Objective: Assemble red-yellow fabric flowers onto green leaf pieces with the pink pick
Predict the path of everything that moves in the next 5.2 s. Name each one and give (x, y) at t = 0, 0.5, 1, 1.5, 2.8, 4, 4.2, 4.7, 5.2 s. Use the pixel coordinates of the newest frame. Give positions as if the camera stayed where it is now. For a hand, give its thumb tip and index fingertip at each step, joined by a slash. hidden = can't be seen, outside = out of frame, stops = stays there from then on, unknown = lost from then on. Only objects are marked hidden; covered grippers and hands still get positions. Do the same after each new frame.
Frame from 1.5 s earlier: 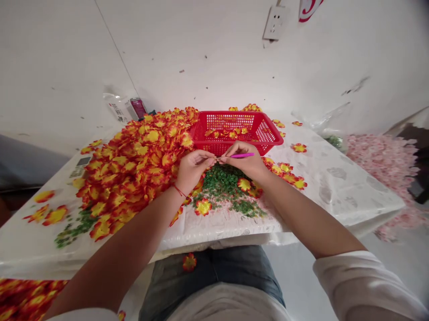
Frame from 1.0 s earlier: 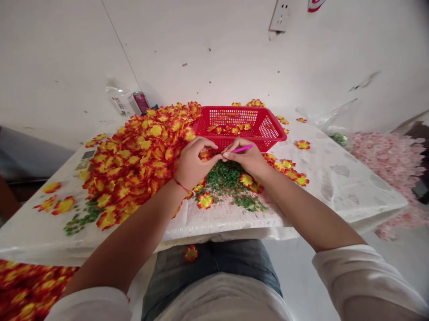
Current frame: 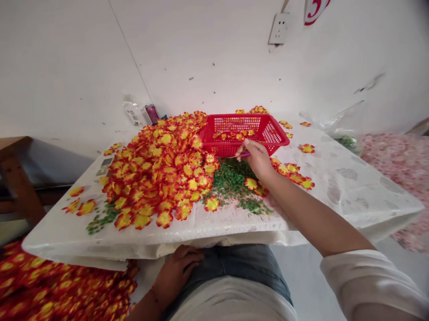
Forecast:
left hand: (196, 262)/(204, 259) (187, 236)/(199, 230) (164, 163)/(147, 145) (191, 142)/(185, 123) (199, 135)/(203, 132) (221, 166)/(222, 166) (223, 166)/(223, 164) (223, 167)/(227, 161) (199, 158)/(206, 146)
right hand: (244, 138)/(240, 151) (238, 142)/(238, 155) (236, 145)/(236, 158) (237, 144)/(238, 155) (235, 146)/(235, 158) (237, 143)/(235, 157) (242, 138)/(239, 153) stops

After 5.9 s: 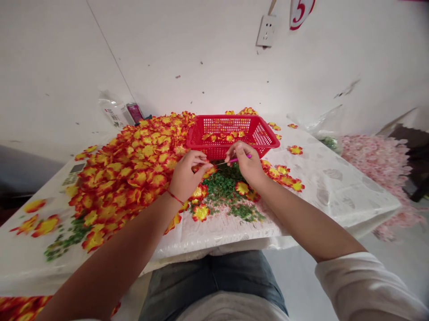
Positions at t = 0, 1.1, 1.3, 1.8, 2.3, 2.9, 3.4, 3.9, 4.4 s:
red-yellow fabric flower: (208, 171) (211, 168) (212, 167) (216, 168) (225, 161) (227, 164) (225, 166) (221, 167) (225, 166)
left hand: (208, 164)/(205, 159) (209, 164)/(196, 158) (209, 164)/(198, 158) (214, 169)/(206, 163) (208, 171)/(209, 159) (208, 165)/(204, 160) (209, 164)/(200, 155) (210, 167)/(207, 158) (208, 162)/(201, 156)
right hand: (237, 142)/(229, 155) (226, 149)/(224, 159) (225, 150)/(225, 159) (218, 162)/(214, 155) (228, 149)/(223, 154) (227, 149)/(225, 158) (225, 152)/(223, 161) (219, 158)/(218, 162) (225, 153)/(223, 156)

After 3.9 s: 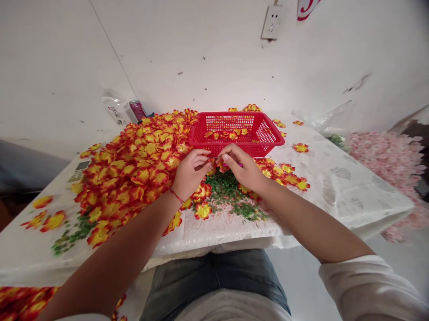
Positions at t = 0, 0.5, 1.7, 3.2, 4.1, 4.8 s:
red-yellow fabric flower: (223, 165) (227, 164) (223, 167) (234, 162) (233, 164) (229, 169)
red-yellow fabric flower: (212, 167) (211, 167) (221, 168) (234, 163) (233, 165) (228, 170)
left hand: (213, 164)/(209, 155) (210, 160)/(203, 153) (214, 169)/(218, 162) (213, 165)/(213, 164) (220, 169)/(216, 162) (219, 173)/(219, 168)
right hand: (222, 156)/(221, 160) (227, 151)/(226, 154) (224, 152)/(221, 159) (233, 143)/(235, 152) (232, 146)/(233, 154) (227, 149)/(227, 158)

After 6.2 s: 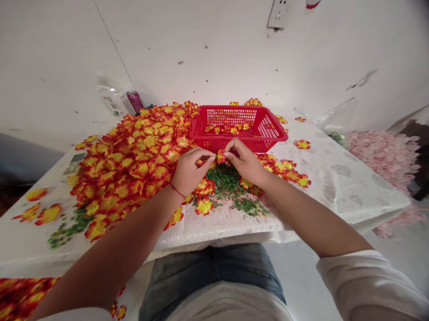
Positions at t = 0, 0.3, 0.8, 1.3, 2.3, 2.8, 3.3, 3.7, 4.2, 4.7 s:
pink pick: hidden hidden hidden hidden (255, 135) (255, 132) (256, 129) (251, 132) (252, 132) (252, 143)
red-yellow fabric flower: (223, 157) (222, 158) (222, 160) (221, 159) (215, 124) hidden hidden hidden hidden hidden
red-yellow fabric flower: (221, 157) (221, 158) (221, 160) (220, 159) (215, 124) hidden hidden hidden hidden hidden
small green leaf piece: hidden hidden hidden hidden hidden hidden hidden hidden (233, 171) (222, 160)
left hand: (212, 158)/(215, 158) (213, 158)/(216, 159) (214, 159)/(217, 161) (218, 158)/(220, 157) (215, 129)/(217, 121) (217, 166)/(221, 163) (227, 175)/(228, 177) (242, 191)/(242, 190) (229, 171)/(231, 173) (223, 156)/(220, 158)
right hand: (221, 151)/(227, 155) (220, 152)/(226, 156) (219, 153)/(226, 158) (223, 151)/(226, 155) (247, 129)/(254, 133) (248, 127)/(247, 135) (250, 129)/(247, 139) (244, 133)/(242, 143) (245, 132)/(246, 142) (239, 142)/(247, 147)

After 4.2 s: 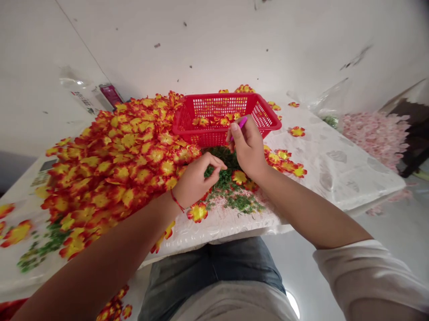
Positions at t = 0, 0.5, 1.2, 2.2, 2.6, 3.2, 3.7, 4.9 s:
pink pick: (241, 123) (241, 137) (240, 137) (224, 151) (235, 145) (228, 145) (230, 147) hidden
red-yellow fabric flower: hidden hidden hidden hidden hidden (202, 179) (207, 159) (209, 156)
small green leaf piece: (223, 169) (210, 157) (210, 154) (206, 155) (212, 151) hidden hidden hidden
left hand: (219, 169)/(221, 171) (210, 153)/(208, 154) (209, 153)/(208, 155) (212, 159)/(202, 156) (205, 157)/(202, 154) (209, 177)/(210, 182) (205, 156)/(206, 153) (209, 157)/(203, 147)
right hand: (232, 124)/(235, 136) (225, 137)/(236, 141) (221, 139)/(234, 142) (204, 161)/(216, 158) (214, 140)/(223, 149) (229, 125)/(225, 143) (230, 129)/(227, 147) (213, 147)/(209, 146)

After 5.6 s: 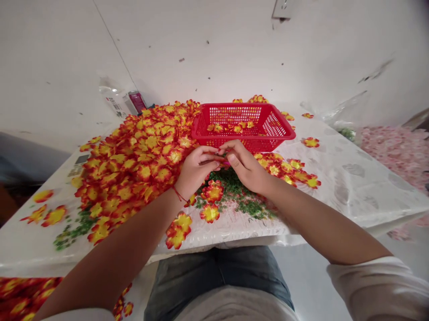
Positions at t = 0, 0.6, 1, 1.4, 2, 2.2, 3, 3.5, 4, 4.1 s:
pink pick: hidden hidden (238, 153) (252, 149) hidden hidden hidden hidden (236, 159) (236, 158)
red-yellow fabric flower: (224, 160) (224, 160) (234, 153) (247, 149) (238, 160) (236, 160) (230, 163) (225, 163) (230, 162) (231, 161)
red-yellow fabric flower: hidden hidden hidden (218, 169) (218, 160) (218, 159) (222, 162) (222, 163) (228, 162) (228, 161)
left hand: (223, 163)/(217, 153) (223, 157)/(217, 150) (217, 177)/(219, 178) (218, 165)/(218, 168) (216, 157)/(215, 154) (217, 156)/(214, 154) (220, 161)/(214, 153) (225, 160)/(217, 153) stops
right hand: (228, 155)/(220, 152) (229, 152)/(223, 150) (242, 138)/(236, 143) (260, 131)/(251, 141) (240, 149)/(237, 148) (239, 149)/(236, 147) (229, 156)/(228, 149) (225, 156)/(226, 145) (235, 146)/(230, 149) (237, 144)/(232, 149)

